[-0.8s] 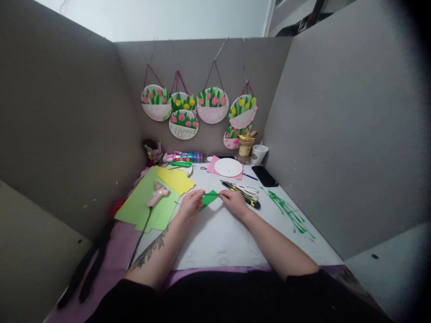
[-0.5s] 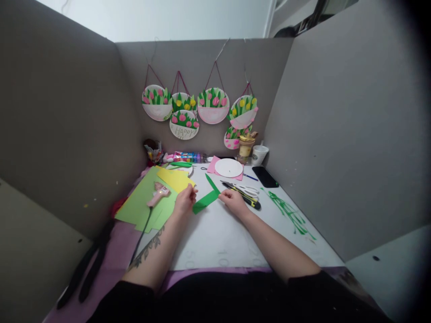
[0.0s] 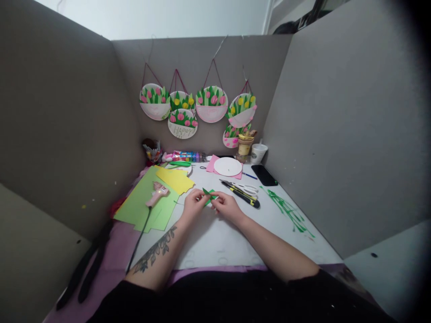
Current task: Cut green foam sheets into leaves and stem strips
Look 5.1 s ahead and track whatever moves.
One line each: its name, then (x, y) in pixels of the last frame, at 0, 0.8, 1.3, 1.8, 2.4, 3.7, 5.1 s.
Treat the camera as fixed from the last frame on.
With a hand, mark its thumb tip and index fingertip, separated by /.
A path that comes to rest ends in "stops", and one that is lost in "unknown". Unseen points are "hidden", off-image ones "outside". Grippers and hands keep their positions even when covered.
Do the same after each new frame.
green foam leaf: (209, 195) (201, 195) (200, 196) (204, 191) (216, 216) (220, 197) (225, 186)
left hand: (209, 196)/(207, 200) (200, 189)/(194, 196) (197, 188)/(191, 194) (214, 198)/(215, 200) (215, 205)/(219, 207) (217, 205)/(214, 212) (215, 204)/(213, 211)
right hand: (212, 201)/(208, 196) (210, 207)/(209, 209) (213, 201)/(211, 200) (211, 201)/(212, 206) (214, 199)/(218, 203) (224, 190)/(226, 194) (237, 179)/(238, 185)

